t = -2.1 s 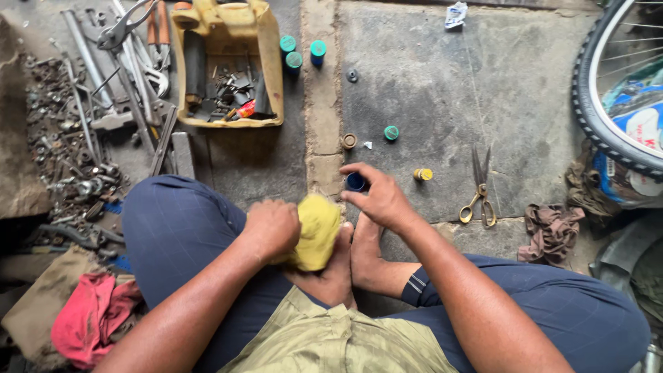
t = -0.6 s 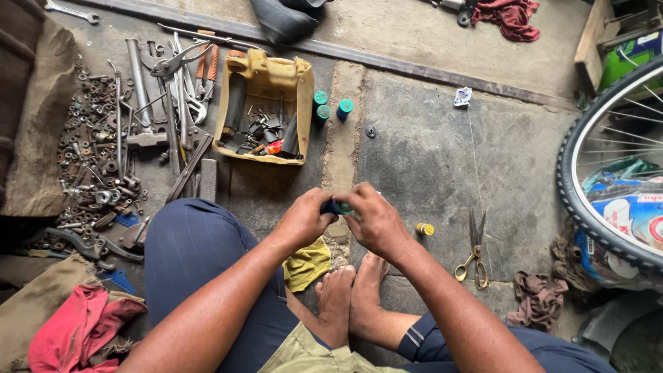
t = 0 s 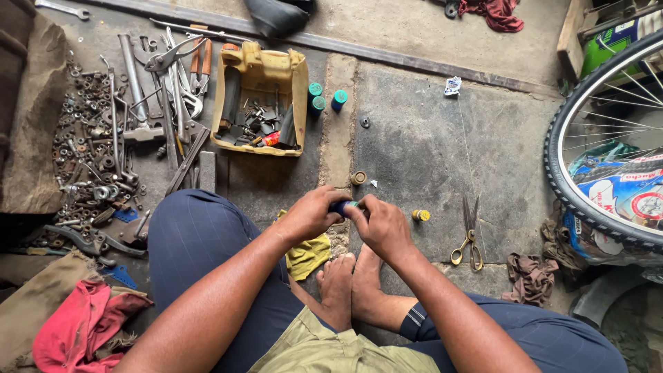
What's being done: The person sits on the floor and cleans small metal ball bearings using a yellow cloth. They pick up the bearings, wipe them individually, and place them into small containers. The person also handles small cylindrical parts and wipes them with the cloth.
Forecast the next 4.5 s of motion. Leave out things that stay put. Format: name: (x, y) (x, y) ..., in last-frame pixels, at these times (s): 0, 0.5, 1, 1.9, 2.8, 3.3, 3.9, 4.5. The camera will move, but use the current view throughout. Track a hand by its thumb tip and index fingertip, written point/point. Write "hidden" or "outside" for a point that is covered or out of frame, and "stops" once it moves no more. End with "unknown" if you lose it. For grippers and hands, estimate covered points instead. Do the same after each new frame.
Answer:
small blue container: (339, 207) (339, 206) (337, 207) (308, 125) stops
green cap: (350, 207) (349, 205) (348, 207) (310, 119) stops
small tan container: (356, 179) (356, 179) (356, 179) hidden (336, 198) (341, 196) (338, 192) (340, 172)
small tan cap: (359, 177) (359, 177) (359, 177) hidden hidden (372, 185) hidden hidden
left hand: (340, 219)/(349, 197) (340, 218)/(347, 198) (337, 218)/(343, 201) (324, 201)/(316, 191) (339, 207)/(344, 191) (340, 201)/(348, 184) (340, 202)/(343, 182) (305, 170)/(291, 147)
right hand: (348, 208)/(360, 205) (347, 214)/(354, 203) (339, 217)/(350, 202) (349, 172)/(356, 150) (342, 209)/(347, 189) (378, 189)/(366, 173) (370, 189)/(369, 177) (336, 178)/(341, 164)

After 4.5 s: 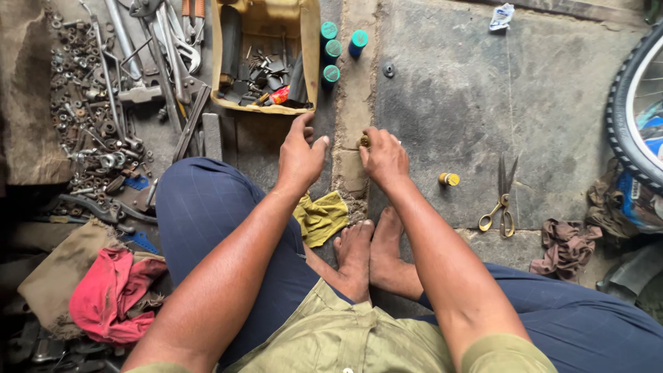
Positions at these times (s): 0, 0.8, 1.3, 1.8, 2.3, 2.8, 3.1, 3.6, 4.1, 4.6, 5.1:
yellow cloth: (321, 217) (326, 180) (356, 193) (344, 218) (356, 256) (313, 212) (341, 221) (322, 255) (323, 226) (291, 203) (295, 207)
small tan container: (366, 141) (366, 152) (366, 152) (366, 152) (366, 152) (366, 152) (366, 152) (366, 152) (366, 152) (366, 144) (335, 182)
left hand: (326, 140)/(310, 112) (336, 163)/(347, 144) (326, 195)/(319, 184) (322, 218)/(301, 215) (406, 279)/(408, 224) (346, 233)/(348, 188) (327, 207)/(349, 195) (294, 247)/(321, 203) (357, 270)/(362, 233) (278, 174)/(301, 158) (332, 194)/(337, 168)
right hand: (361, 148)/(367, 131) (341, 177)/(345, 172) (384, 177)/(386, 167) (402, 186)/(394, 174) (392, 157)/(378, 152) (365, 217)/(351, 214) (405, 188)/(385, 181) (410, 209)/(382, 199) (387, 206)/(381, 203) (363, 154)/(374, 131) (346, 192)/(339, 165)

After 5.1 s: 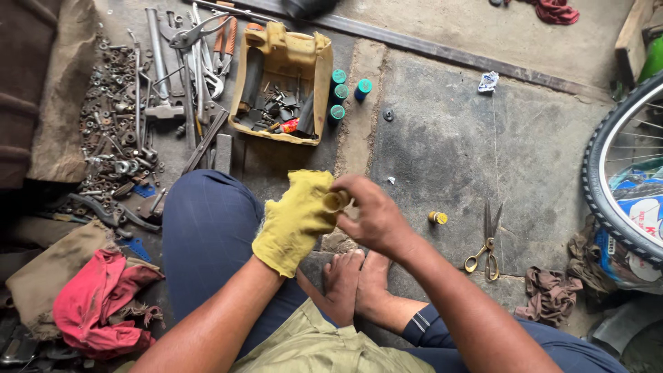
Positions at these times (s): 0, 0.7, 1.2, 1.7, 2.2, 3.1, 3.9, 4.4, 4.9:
yellow cloth: (295, 221) (291, 226) (316, 229) (309, 231) (303, 232) (316, 238) (305, 235) (320, 239) (309, 237)
small tan container: (334, 201) (352, 207) (365, 211) (342, 219) (323, 219) hidden (325, 231) (321, 233) (317, 235)
left hand: (330, 212)/(337, 189) (321, 201)/(333, 197) (325, 193)/(344, 200) (329, 187)/(348, 202) (321, 191)/(330, 205) (339, 210)/(338, 223) (326, 208)/(326, 219) (343, 226)/(341, 223) (339, 223)/(332, 214)
right hand: (343, 211)/(339, 186) (329, 226)/(319, 202) (371, 218)/(375, 193) (354, 226)/(346, 199) (340, 235)/(335, 201) (347, 254)/(347, 239) (343, 262)/(344, 254) (355, 250)/(353, 239) (362, 259)/(353, 250)

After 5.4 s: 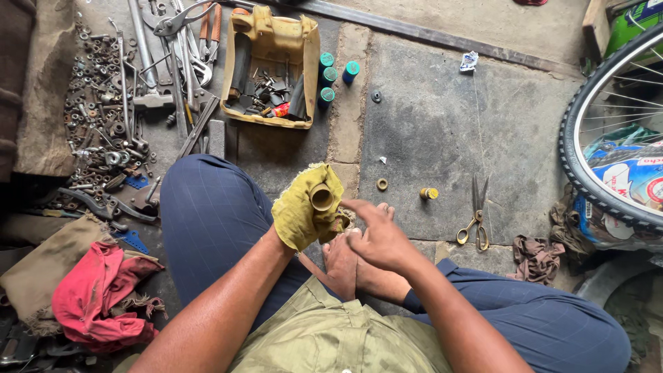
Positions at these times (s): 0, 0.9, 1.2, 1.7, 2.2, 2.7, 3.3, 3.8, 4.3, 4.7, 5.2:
yellow cloth: (306, 209) (320, 222) (317, 221) (314, 211) (308, 216) (316, 198) (316, 186) (319, 206) (326, 216) (331, 210) (326, 205)
small tan container: (322, 198) hidden hidden (323, 193) (333, 203) (394, 146) (395, 131) (402, 137) stops
bunch of small ball bearings: hidden hidden hidden hidden hidden (326, 194) (325, 184) (331, 203) (339, 213) (338, 206) (337, 199)
left hand: (341, 219)/(335, 191) (336, 198)/(336, 202) (328, 191)/(330, 197) (319, 179)/(324, 186) (336, 198)/(338, 190) (349, 203)/(357, 182) (345, 200)/(353, 174) (323, 178)/(350, 184) (336, 187)/(358, 193) (323, 177)/(350, 187) (328, 179)/(347, 183)
right hand: (354, 230)/(346, 202) (350, 235)/(345, 221) (335, 235)/(326, 224) (374, 223)/(358, 223) (331, 221)/(340, 185) (394, 149)/(401, 135) (386, 133)/(398, 123) (345, 181)/(340, 180) (359, 186)/(357, 183) (356, 190)/(358, 183) (348, 199)/(350, 191)

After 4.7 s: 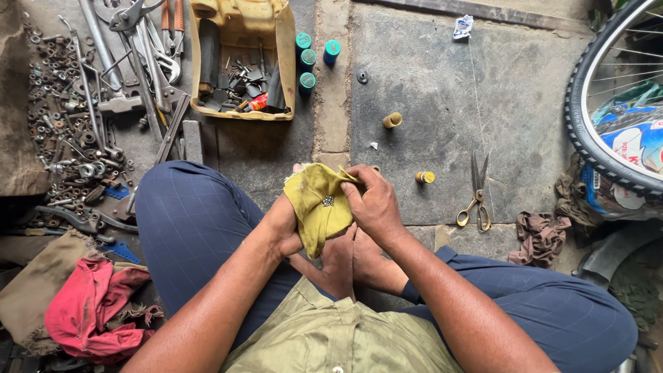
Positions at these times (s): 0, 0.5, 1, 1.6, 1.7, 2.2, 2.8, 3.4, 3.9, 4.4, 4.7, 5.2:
yellow cloth: (320, 205) (315, 202) (326, 215) (333, 244) (338, 238) (333, 211) (330, 218) (334, 213) (320, 210) (316, 199) (316, 197) (323, 194)
left hand: (309, 172)/(339, 179) (314, 173)/(336, 176) (326, 205)/(335, 205) (335, 231)/(339, 235) (339, 229)/(342, 233) (336, 206)/(330, 193) (334, 198)/(325, 192) (333, 202)/(325, 194) (322, 196)/(321, 187) (319, 183)/(314, 181) (317, 181)/(312, 178) (327, 186)/(323, 181)
right hand: (346, 183)/(348, 174) (337, 193)/(338, 184) (341, 220)/(341, 209) (341, 216)/(335, 208) (344, 216)/(339, 210) (339, 202)/(333, 200) (336, 192)/(329, 191) (344, 190)/(337, 186) (334, 199)/(324, 193) (324, 186)/(324, 193) (325, 184)/(325, 187) (333, 184)/(323, 179)

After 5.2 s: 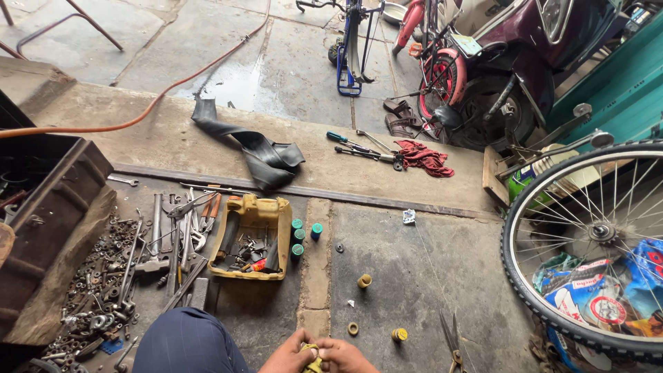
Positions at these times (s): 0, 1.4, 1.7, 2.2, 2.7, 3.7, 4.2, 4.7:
left hand: (316, 349)/(313, 345) (310, 342)/(303, 336) (310, 340)/(302, 335) (315, 349)/(311, 344) (313, 348)/(304, 342) (306, 345)/(304, 342) (306, 339)/(304, 341) (311, 342)/(310, 342)

